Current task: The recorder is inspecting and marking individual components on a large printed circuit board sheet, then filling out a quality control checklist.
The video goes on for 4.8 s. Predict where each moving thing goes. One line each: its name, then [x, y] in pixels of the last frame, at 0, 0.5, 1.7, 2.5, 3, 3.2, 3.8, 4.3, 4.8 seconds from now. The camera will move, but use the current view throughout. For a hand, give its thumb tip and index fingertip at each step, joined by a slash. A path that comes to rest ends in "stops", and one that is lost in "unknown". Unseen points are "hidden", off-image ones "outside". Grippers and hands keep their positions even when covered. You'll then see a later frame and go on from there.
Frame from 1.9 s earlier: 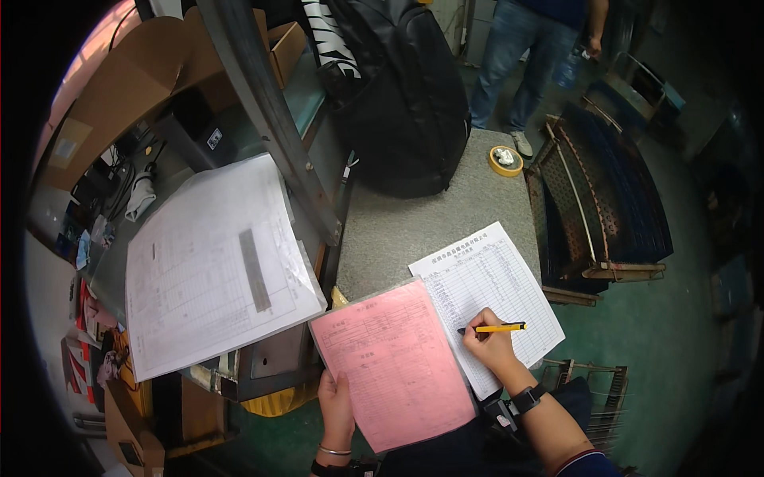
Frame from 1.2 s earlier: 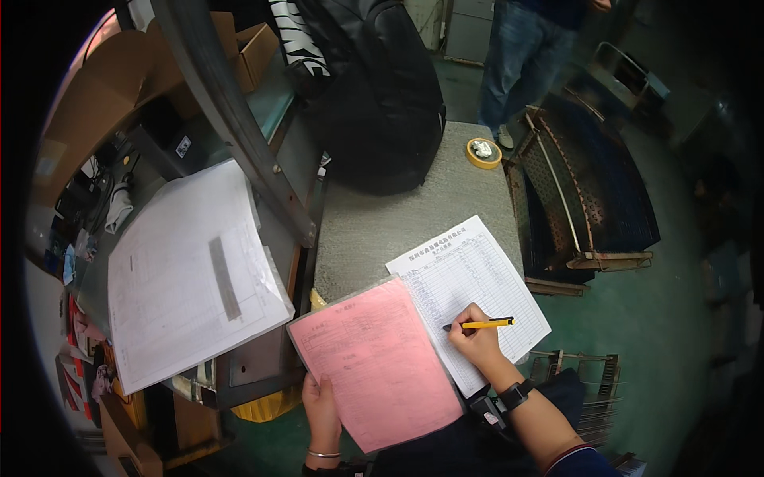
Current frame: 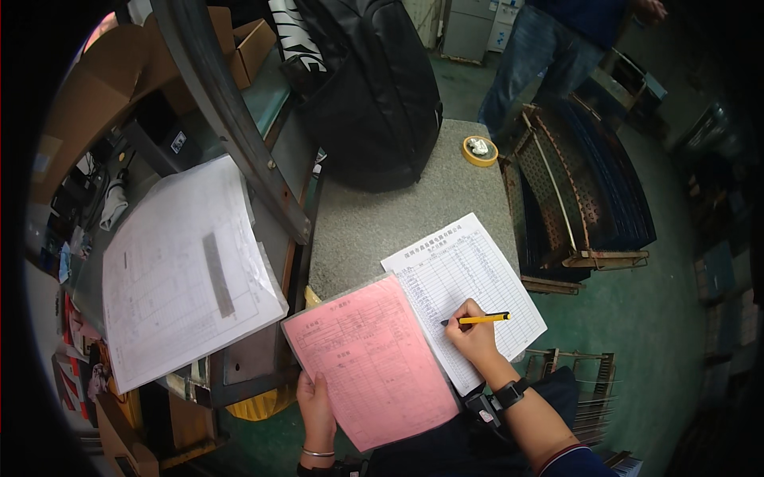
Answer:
yellow pen with black tip: [476, 318] [491, 313] [508, 305] [511, 303] [523, 298] stops
pink form in clear plastic sleeve: [371, 360] [366, 356] [392, 330] stops
left hand: [319, 372]/[322, 363] [308, 372]/[310, 359] [335, 336]/[332, 321] stops
right hand: [450, 321]/[456, 322] [460, 312]/[464, 315] [483, 303]/[488, 303] [484, 304]/[489, 305] [497, 295]/[502, 298] stops

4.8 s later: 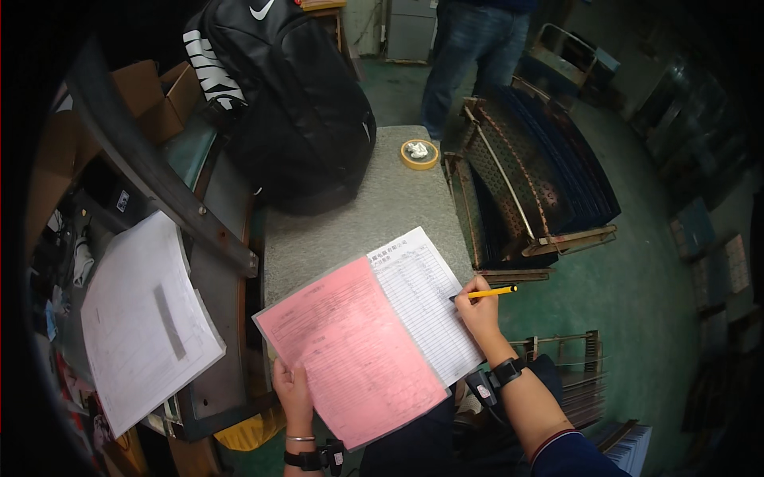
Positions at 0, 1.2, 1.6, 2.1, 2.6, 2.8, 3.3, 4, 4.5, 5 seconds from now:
yellow pen with black tip: [485, 293] [511, 339] [471, 329] [427, 317] [427, 312] [429, 310] [432, 309] [440, 303] stops
pink form in clear plastic sleeve: [352, 351] [416, 301] stops
left hand: [298, 362]/[292, 347] [439, 374]/[428, 337] [408, 377]/[415, 342] [349, 367]/[352, 339] [338, 371]/[343, 338] [341, 368]/[346, 336] unknown
right hand: [458, 297]/[464, 297] [491, 315]/[480, 318] [417, 318]/[416, 293] [401, 315]/[409, 314] [403, 311]/[409, 311] [405, 309]/[412, 309] [409, 308]/[416, 309] [414, 303]/[423, 307] stops

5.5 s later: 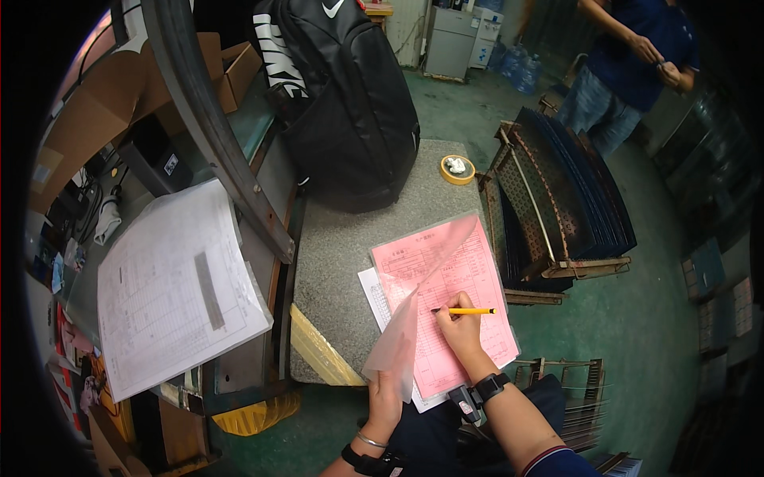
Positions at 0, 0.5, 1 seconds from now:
yellow pen with black tip: [464, 310] [481, 312] [463, 315]
left hand: [381, 361]/[387, 336] [414, 374]/[418, 340] [396, 370]/[395, 345]
right hand: [441, 308]/[448, 312] [449, 312]/[452, 308] [426, 315]/[438, 291]

